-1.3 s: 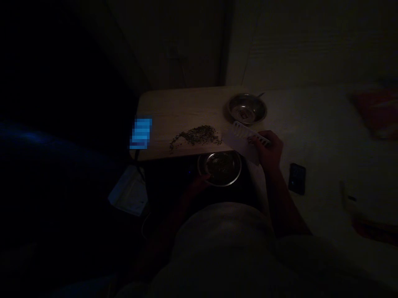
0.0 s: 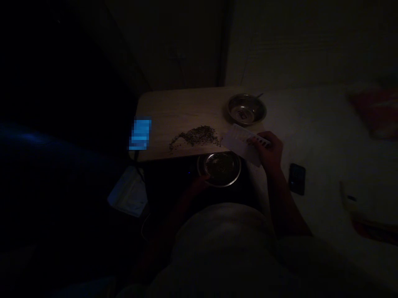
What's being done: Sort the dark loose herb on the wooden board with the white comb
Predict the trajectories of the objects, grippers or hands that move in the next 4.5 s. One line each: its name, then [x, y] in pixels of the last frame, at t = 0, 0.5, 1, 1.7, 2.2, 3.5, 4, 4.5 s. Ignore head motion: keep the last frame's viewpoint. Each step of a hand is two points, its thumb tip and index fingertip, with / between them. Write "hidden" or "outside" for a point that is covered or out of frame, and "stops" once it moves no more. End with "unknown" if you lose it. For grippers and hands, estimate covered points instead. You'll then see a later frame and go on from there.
white plastic comb: [243, 143] [242, 149] [241, 147] [239, 147] [246, 140] [245, 139] [256, 137] [248, 138]
right hand: [252, 139]/[256, 140] [251, 141]/[254, 142] [250, 142]/[253, 143] [247, 142]/[251, 143] [257, 136]/[260, 138] [255, 135]/[258, 137] [267, 133]/[271, 135] [258, 134]/[260, 135]

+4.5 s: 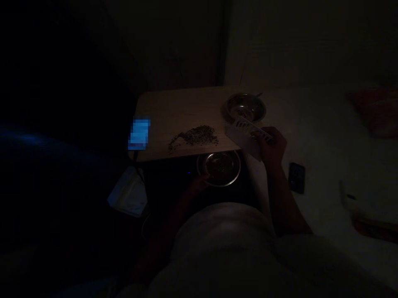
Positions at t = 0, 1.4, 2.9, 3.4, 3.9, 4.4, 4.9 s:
white plastic comb: [248, 137] [245, 142] [254, 136] [251, 140] [242, 145] [248, 141] [242, 142]
right hand: [257, 133]/[259, 134] [252, 142]/[251, 140] [263, 137]/[264, 136] [260, 140]/[260, 139] [251, 141]/[253, 141] [258, 136]/[261, 136] [251, 138]/[254, 138]

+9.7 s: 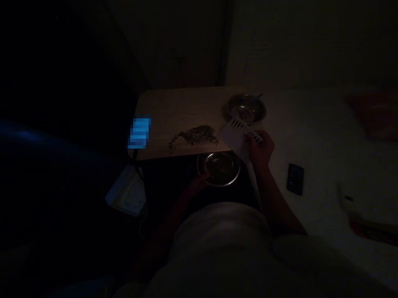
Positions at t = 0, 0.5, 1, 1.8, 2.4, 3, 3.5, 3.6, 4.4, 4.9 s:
white plastic comb: [239, 138] [249, 136] [240, 138] [241, 142] [242, 142] [240, 140] [240, 143] [241, 143] [239, 146] [243, 142]
right hand: [249, 135]/[251, 136] [262, 134]/[263, 135] [247, 138]/[247, 137] [248, 143]/[247, 140] [250, 142]/[249, 141] [248, 141]/[247, 139] [249, 143]/[247, 141] [248, 143]/[247, 141] [247, 147]/[246, 146] [251, 142]/[250, 141]

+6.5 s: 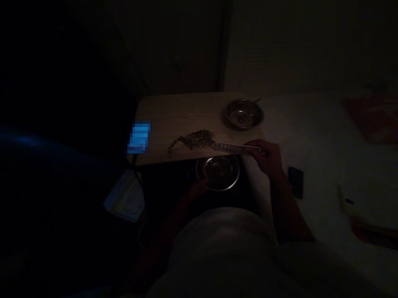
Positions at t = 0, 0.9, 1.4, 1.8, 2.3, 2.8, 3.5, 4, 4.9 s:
white plastic comb: [239, 149] [237, 149] [237, 153] [239, 156] [227, 153] [240, 149] [241, 147] [236, 148] [236, 148]
right hand: [246, 150]/[245, 147] [244, 150]/[242, 148] [243, 154]/[241, 153] [243, 158]/[239, 156] [237, 151]/[238, 150] [250, 145]/[253, 146] [251, 141]/[253, 143] [245, 143]/[248, 144] [245, 144]/[247, 145]

